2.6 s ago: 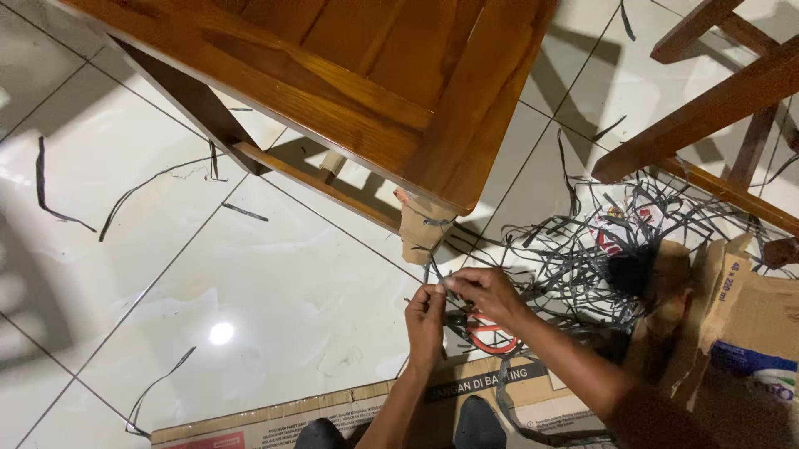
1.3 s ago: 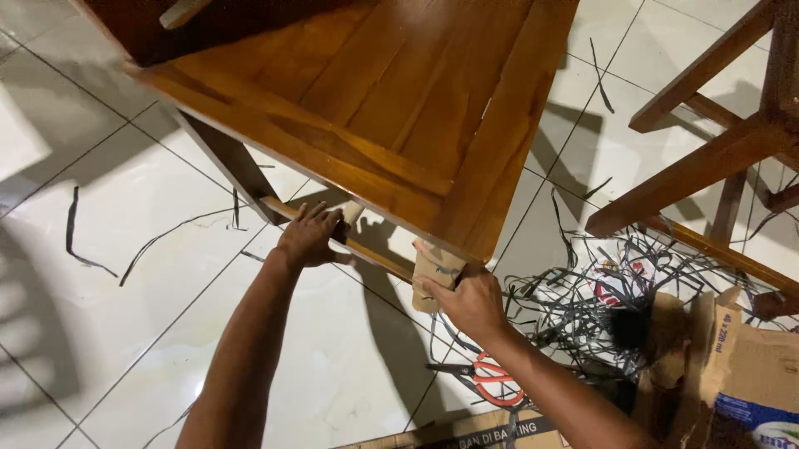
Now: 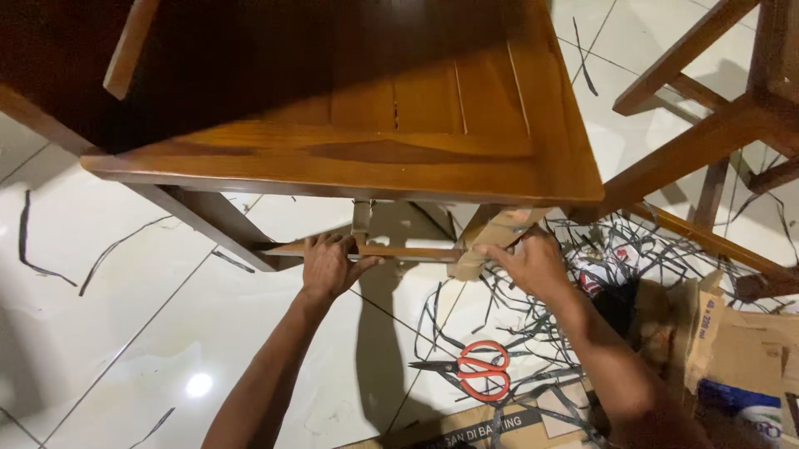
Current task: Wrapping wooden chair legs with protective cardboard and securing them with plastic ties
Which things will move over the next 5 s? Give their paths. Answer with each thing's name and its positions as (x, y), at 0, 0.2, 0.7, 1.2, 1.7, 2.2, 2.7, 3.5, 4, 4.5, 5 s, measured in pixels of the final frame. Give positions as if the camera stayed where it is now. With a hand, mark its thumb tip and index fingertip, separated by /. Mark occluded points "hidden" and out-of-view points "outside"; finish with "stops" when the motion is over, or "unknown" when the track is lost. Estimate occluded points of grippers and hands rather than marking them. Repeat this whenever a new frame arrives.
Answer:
varnished wooden chair: (356, 100) (361, 101) (364, 103) (391, 113) stops
cardboard strip with red symbols: hidden hidden hidden hidden (642, 363) (622, 342) (511, 356) (455, 353) (404, 356) (385, 263) (385, 246)
cardboard strip with blue print: hidden hidden hidden hidden (681, 381) (656, 357) (555, 348) (597, 401) (637, 325) stops
left hand: (379, 260)/(355, 255) (382, 260)/(359, 254) (383, 258)/(357, 237) (495, 359)/(493, 360) (548, 375)/(538, 370) (498, 370)/(493, 364) (514, 365)/(510, 357) (448, 351)/(438, 379) (415, 345)/(398, 349) (351, 269)/(349, 253) (353, 273)/(359, 225)
right hand: (487, 264)/(505, 260) (485, 248)/(508, 257) (500, 256)/(497, 265) (496, 334)/(501, 342) (646, 380)/(667, 383) (615, 378)/(616, 383) (509, 390)/(518, 374) (608, 385)/(595, 372) (476, 364)/(473, 336) (444, 276)/(430, 252) (426, 251)/(432, 242)

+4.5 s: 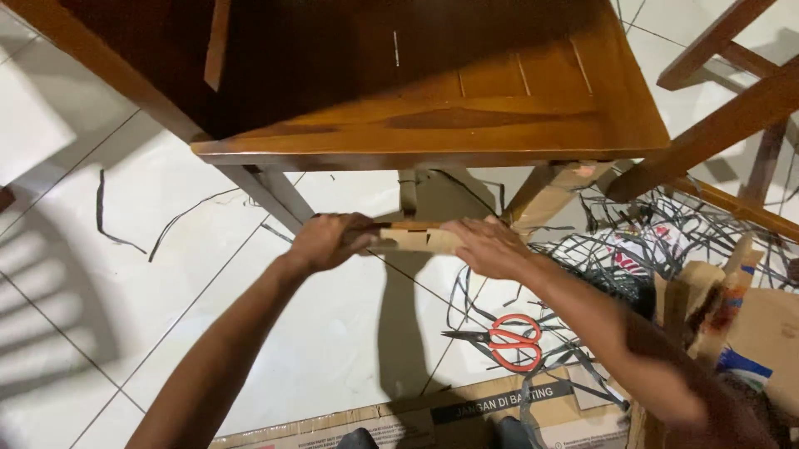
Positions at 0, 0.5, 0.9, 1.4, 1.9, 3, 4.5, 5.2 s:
cardboard strip with red symbols: (402, 238) (402, 223) (399, 221) (402, 224) (400, 221) (398, 227) (389, 230) (389, 230)
left hand: (371, 241)/(369, 227) (371, 249)/(377, 202) (368, 233)/(367, 211) (371, 237)/(370, 210) (383, 237)/(380, 199) (388, 253)/(383, 199) (455, 329)/(451, 323) (451, 326)/(448, 328)
right hand: (459, 252)/(446, 229) (442, 227)/(447, 219) (425, 227)/(421, 206) (430, 230)/(440, 230) (433, 230)/(443, 230) (478, 294)/(475, 289) (488, 325)/(495, 328) (475, 315)/(472, 309)

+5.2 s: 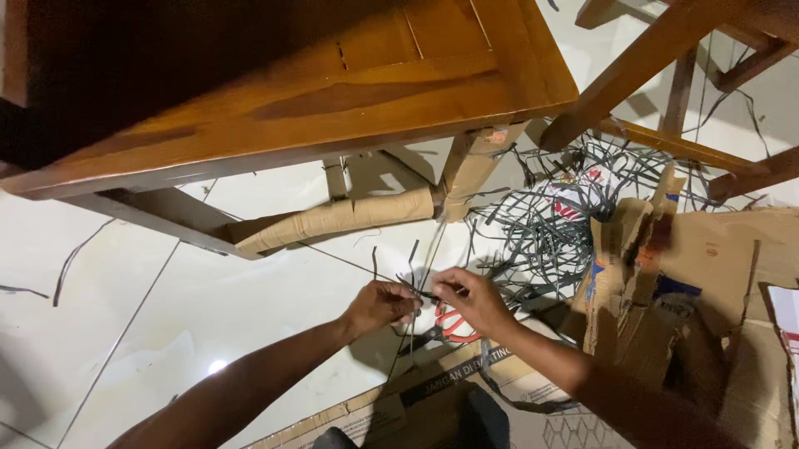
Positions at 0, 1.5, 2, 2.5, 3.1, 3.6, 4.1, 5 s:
black plastic tie: (426, 296) (384, 273) (383, 273) (381, 273) (383, 277) (380, 279) (378, 276) (378, 273)
left hand: (415, 307)/(414, 309) (387, 285)/(385, 285) (387, 276)/(382, 272) (380, 273)/(375, 279) (380, 273)/(371, 275) (374, 274)/(378, 267) (373, 275)/(373, 263) (374, 276)/(376, 259)
right hand: (438, 291)/(435, 285) (392, 272)/(389, 271) (391, 283)/(391, 281) (390, 283)/(388, 277) (391, 286)/(389, 287) (385, 292)/(386, 290) (387, 285)/(387, 290) (387, 282)/(390, 284)

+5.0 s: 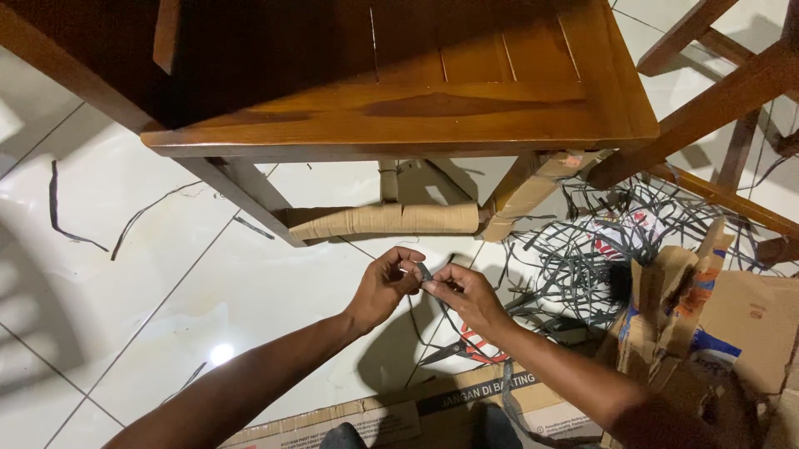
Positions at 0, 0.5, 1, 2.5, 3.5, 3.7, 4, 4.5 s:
black plastic tie: (423, 274) (425, 277) (426, 283) (494, 242) (436, 255) (432, 256) (435, 256) (452, 244)
black plastic tie: hidden hidden (423, 288) (397, 321) (311, 296) stops
left hand: (421, 277)/(423, 261) (425, 276)/(425, 275) (423, 273)/(423, 277) (384, 337)/(382, 329) (441, 267)/(438, 262) (424, 251)/(426, 250) (424, 233)/(422, 234) (445, 219)/(451, 188)
right hand: (431, 285)/(431, 287) (428, 290)/(434, 286) (434, 283)/(429, 285) (493, 244)/(490, 241) (448, 261)/(445, 255) (441, 266)/(440, 266) (449, 279)/(450, 282) (462, 260)/(454, 262)

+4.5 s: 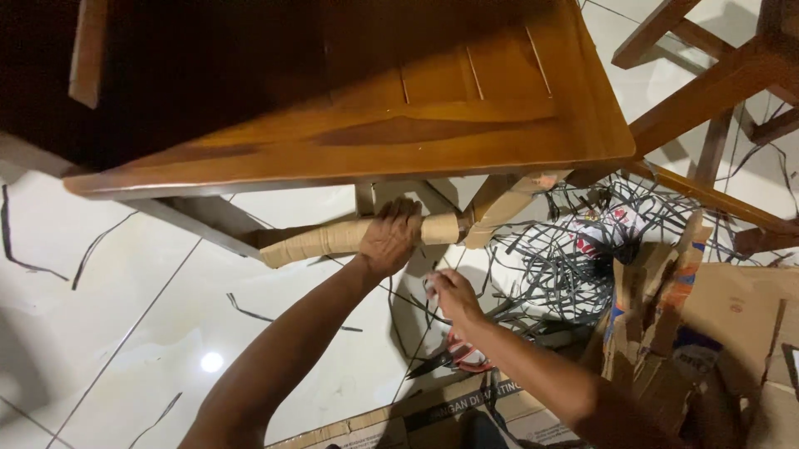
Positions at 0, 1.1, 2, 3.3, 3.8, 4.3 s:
black plastic tie: (424, 259) (432, 230) (436, 236) (440, 231) (426, 275) (430, 266)
left hand: (416, 234)/(420, 202) (425, 231)/(419, 224) (434, 227)/(428, 229) (427, 223)/(426, 224) (418, 227)/(424, 205) (414, 221)/(425, 200)
right hand: (436, 277)/(428, 278) (430, 219)/(434, 227) (443, 250)/(433, 250) (443, 235)/(441, 236) (429, 357)/(414, 348) (438, 350)/(424, 337)

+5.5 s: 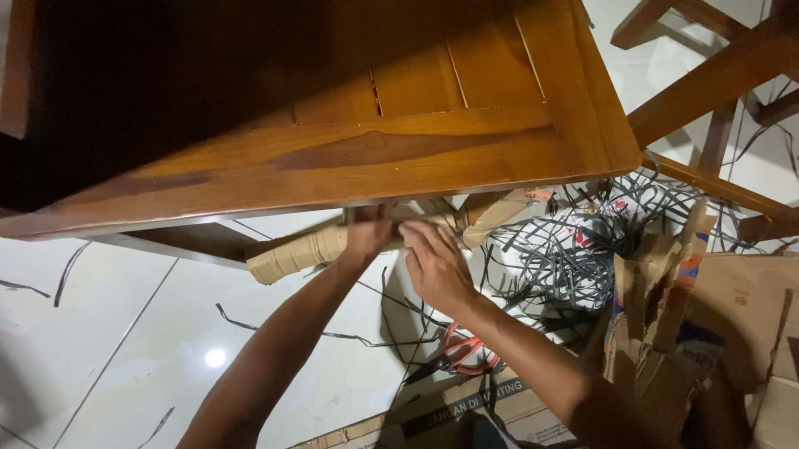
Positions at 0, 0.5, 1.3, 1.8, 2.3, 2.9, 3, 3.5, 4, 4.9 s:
black plastic tie: (402, 231) (406, 233) (411, 236) (415, 245) (412, 241) (412, 242) (412, 244) (410, 252) (414, 247) (423, 233)
left hand: (392, 220)/(383, 223) (392, 213)/(383, 216) (386, 214)/(391, 204) (401, 208)/(409, 198) (416, 218)/(410, 209) (414, 212)/(401, 204) (414, 211)/(400, 202) (406, 222)/(389, 218) (420, 211)/(401, 214) (418, 222)/(417, 218)
right hand: (407, 247)/(400, 228) (406, 247)/(410, 210) (414, 275)/(414, 254) (419, 258)/(419, 244) (411, 247)/(406, 236) (415, 243)/(419, 226) (414, 243)/(420, 226) (413, 259)/(415, 264) (415, 246)/(417, 228) (425, 246)/(425, 248)

